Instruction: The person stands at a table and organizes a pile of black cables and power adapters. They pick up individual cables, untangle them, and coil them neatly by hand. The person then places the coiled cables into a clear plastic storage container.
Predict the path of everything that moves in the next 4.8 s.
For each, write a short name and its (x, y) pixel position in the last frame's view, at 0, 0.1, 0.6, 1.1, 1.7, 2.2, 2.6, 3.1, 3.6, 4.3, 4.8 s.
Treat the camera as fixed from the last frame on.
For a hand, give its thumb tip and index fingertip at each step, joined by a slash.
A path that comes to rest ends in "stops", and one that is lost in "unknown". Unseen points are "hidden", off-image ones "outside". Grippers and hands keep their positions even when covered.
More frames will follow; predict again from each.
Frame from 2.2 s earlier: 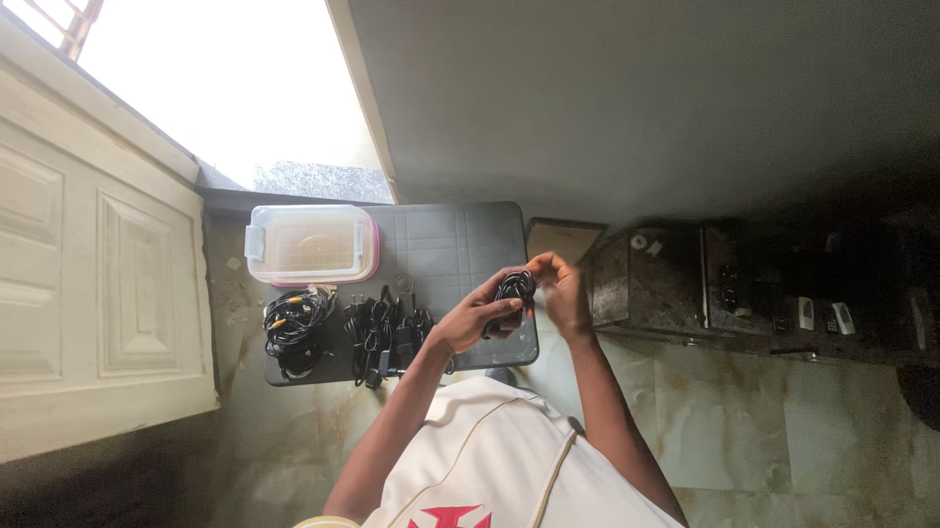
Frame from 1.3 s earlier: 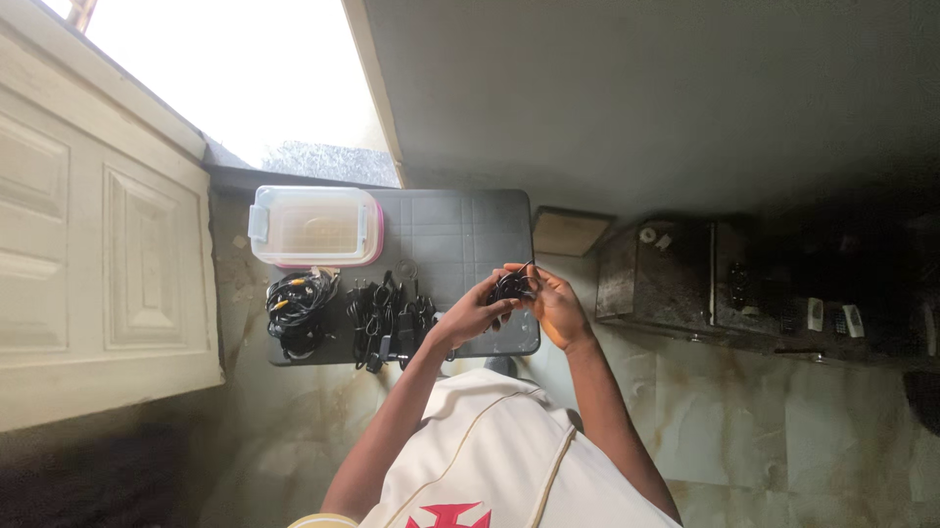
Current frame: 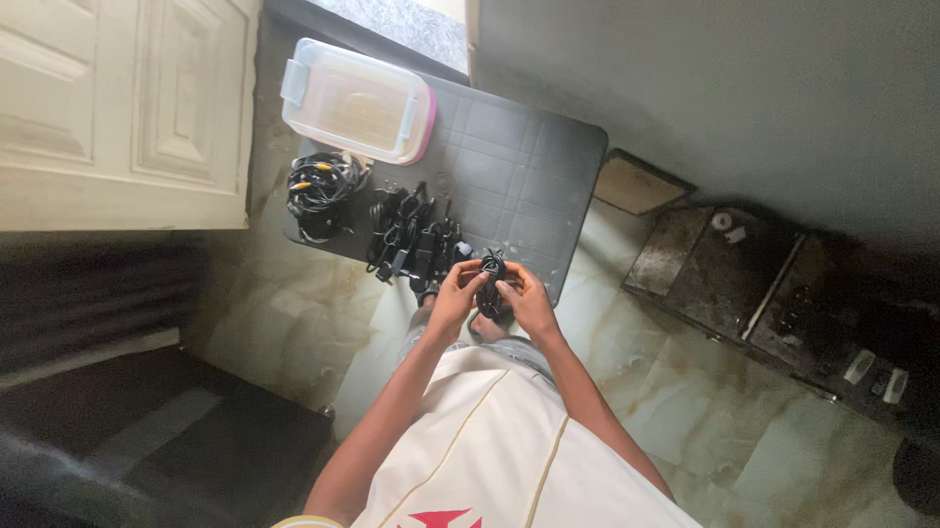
small coiled black cable: (491, 285) (490, 283) (499, 271) (483, 266) (522, 273) (510, 273) stops
clear container with blue latches: (354, 101) (354, 101) (354, 101) (354, 101) (354, 101) (354, 101) (362, 105) (361, 105) (422, 99) (553, 181) (563, 185)
left hand: (485, 276)/(483, 265) (480, 273)/(480, 263) (410, 235)/(422, 230) (425, 242)/(437, 236) (478, 260)/(490, 259) (409, 206)/(415, 195) (331, 140)/(303, 118) (319, 133)/(302, 121) (337, 104)/(326, 81) (518, 230)/(511, 201) (525, 237)/(518, 211)
right hand: (499, 283)/(497, 266) (496, 281)/(494, 264) (506, 269)/(505, 256) (487, 267)/(490, 253) (521, 272)/(529, 263) (515, 235)/(523, 225) (438, 161)/(444, 149) (422, 152)/(430, 141) (485, 162)/(504, 145) (550, 226)/(569, 230) (556, 221)/(562, 228)

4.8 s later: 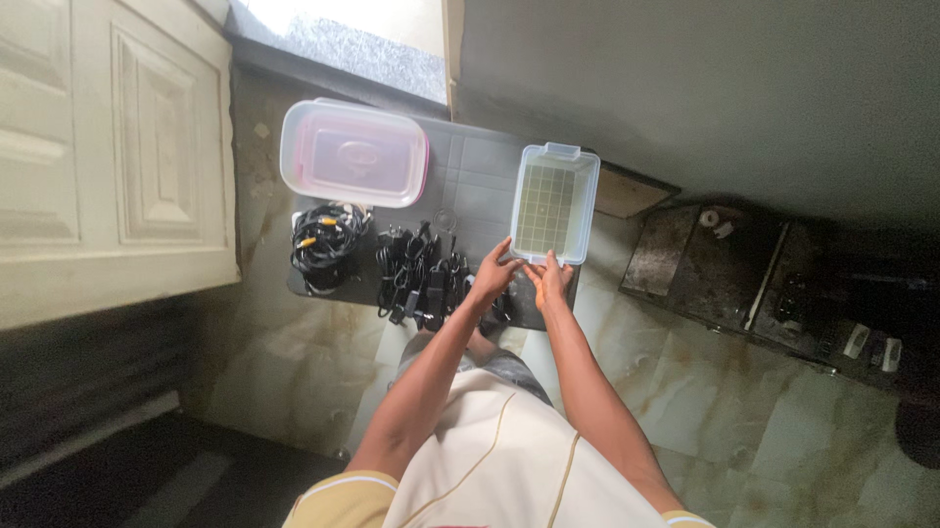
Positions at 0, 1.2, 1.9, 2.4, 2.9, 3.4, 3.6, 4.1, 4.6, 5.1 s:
translucent white plastic tub: (352, 153) (353, 149) (459, 142) (472, 161) stops
left hand: (523, 260)/(512, 234) (366, 198)/(368, 186) (426, 234)/(422, 221) (429, 236)/(432, 224) (407, 247)/(414, 241) (420, 273)/(429, 271) (437, 309)/(442, 316) (431, 310)/(425, 302) (434, 310)/(430, 307) (454, 292)/(433, 243)
right hand: (551, 242)/(557, 246) (408, 171)/(427, 163) (449, 208)/(451, 200) (440, 210)/(443, 210) (446, 224)/(460, 223) (445, 265)/(451, 256) (435, 266)/(452, 253) (431, 269)/(448, 253) (442, 268)/(456, 253) (453, 258)/(468, 240)

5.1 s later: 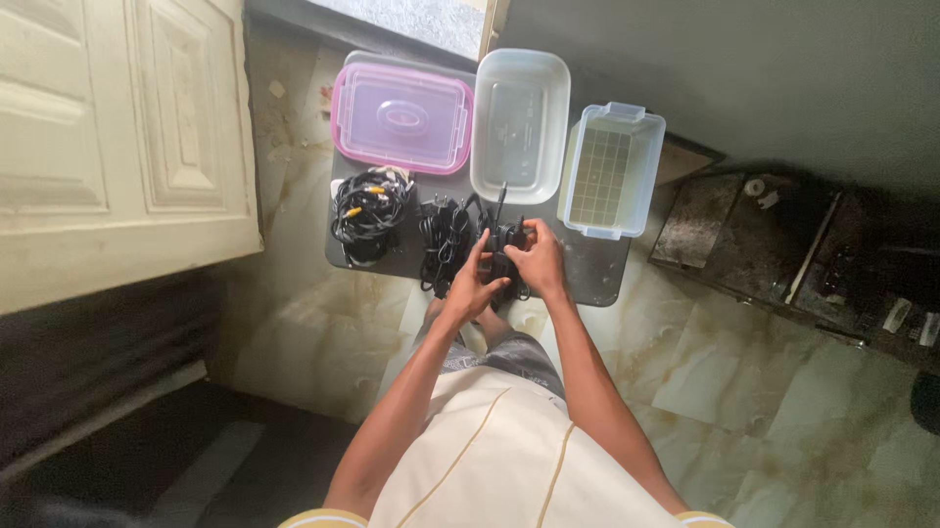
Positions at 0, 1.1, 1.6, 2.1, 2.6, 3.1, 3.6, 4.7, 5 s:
large black power adapter with strap: (504, 257) (498, 144) (503, 112) (489, 95) (487, 98) (484, 92) (477, 98) stops
left hand: (508, 284)/(484, 230) (463, 157)/(449, 126) (481, 100)/(481, 112) (490, 125)/(474, 87) (458, 129)/(458, 90) (457, 131)/(458, 91) (445, 190)/(450, 182) (422, 242)/(411, 233) (444, 252)/(450, 247)
right hand: (508, 247)/(523, 227) (489, 154)/(512, 133) (483, 125)/(513, 100) (489, 117)/(511, 93) (479, 116)/(500, 93) (474, 112)/(501, 86) (486, 179)/(487, 168) (458, 247)/(471, 234) (467, 231)/(464, 228)

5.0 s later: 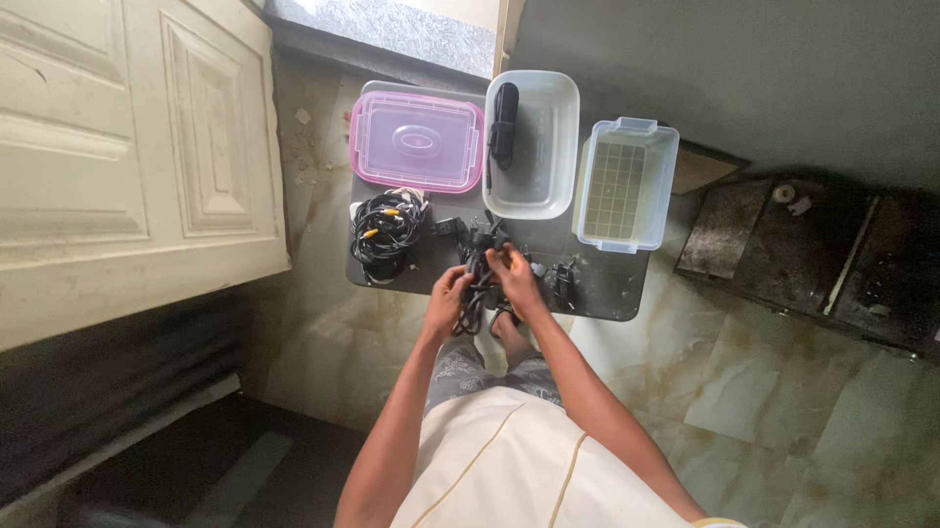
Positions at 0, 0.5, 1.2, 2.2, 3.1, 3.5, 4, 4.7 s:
bundled black power cord: (474, 276) (518, 276) (514, 217) (502, 126) (514, 137) stops
small black adapter with coiled cable: hidden hidden hidden hidden hidden (486, 268) (490, 260) (499, 246)
left hand: (468, 275)/(473, 269) (531, 292)/(528, 278) (504, 229)/(507, 219) (494, 163)/(487, 129) (480, 171)/(483, 155) (473, 266)/(469, 258) (474, 280)/(479, 268) (477, 253)/(489, 253)
right hand: (490, 254)/(487, 251) (514, 232)/(511, 232) (525, 224)/(524, 201) (501, 136)/(523, 113) (510, 155)/(523, 143) (494, 262)/(496, 260) (482, 269)/(494, 263) (506, 262)/(505, 251)

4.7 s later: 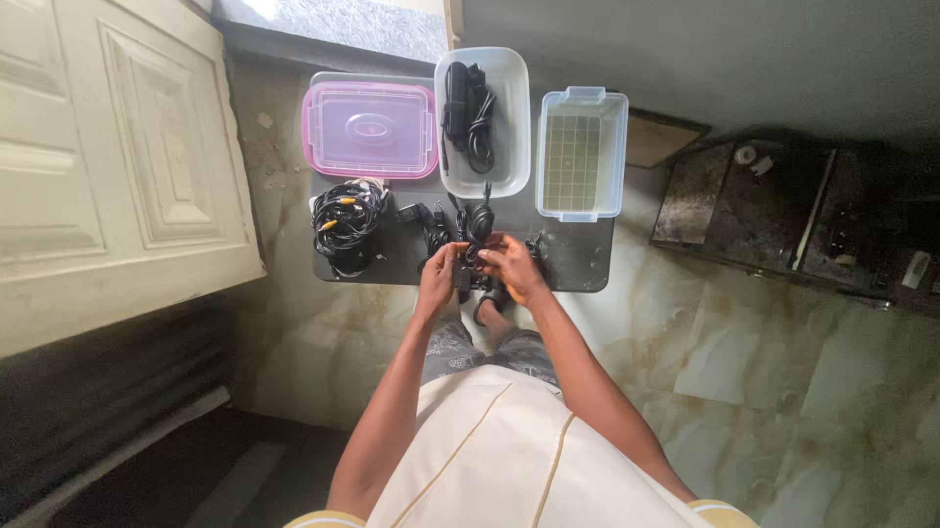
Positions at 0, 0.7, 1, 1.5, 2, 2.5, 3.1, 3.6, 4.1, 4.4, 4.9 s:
small black adapter with coiled cable: (476, 238) (480, 217) (485, 204) (483, 184) (483, 183) (485, 185) (482, 173) stops
left hand: (453, 246)/(467, 246) (447, 217)/(442, 202) (453, 199)/(440, 185) (453, 183)/(454, 141) (453, 184)/(466, 158) (458, 180)/(465, 164) (451, 192)/(466, 173) (463, 265)/(475, 248) (505, 267)/(498, 249) (503, 258)/(487, 244) (489, 269)/(480, 254)
right hand: (483, 253)/(482, 242) (493, 233)/(499, 216) (502, 202)/(508, 190) (499, 178)/(510, 176) (502, 168)/(521, 161) (508, 176)/(519, 165) (502, 185)/(505, 174) (509, 230)/(504, 226) (505, 271)/(511, 247) (498, 272)/(508, 240) (507, 276)/(515, 248)

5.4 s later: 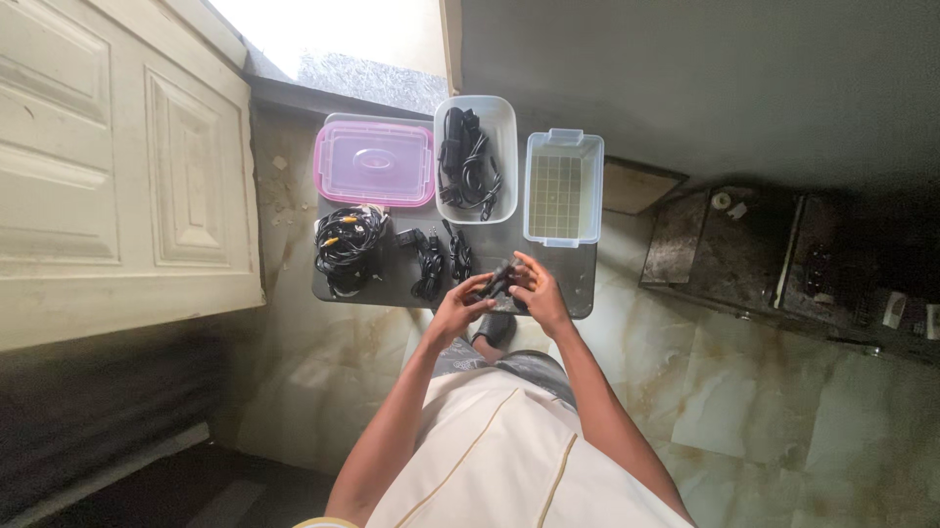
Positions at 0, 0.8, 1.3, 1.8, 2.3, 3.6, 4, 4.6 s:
black power cord with gray-faced plug: (498, 283) (506, 231) (489, 192) (493, 180) (497, 171) stops
left hand: (494, 304)/(494, 276) (481, 222)/(471, 185) (481, 189)/(481, 174) (474, 183)/(474, 147) (476, 179)/(477, 152) (462, 198)/(465, 186) (456, 278)/(459, 271) (471, 283)/(472, 273)
right hand: (511, 291)/(517, 252) (515, 239)/(513, 222) (503, 191)/(495, 171) (490, 175)/(503, 153) (500, 155)/(509, 129) (485, 195)/(487, 175) (475, 275)/(485, 263) (487, 276)/(492, 268)

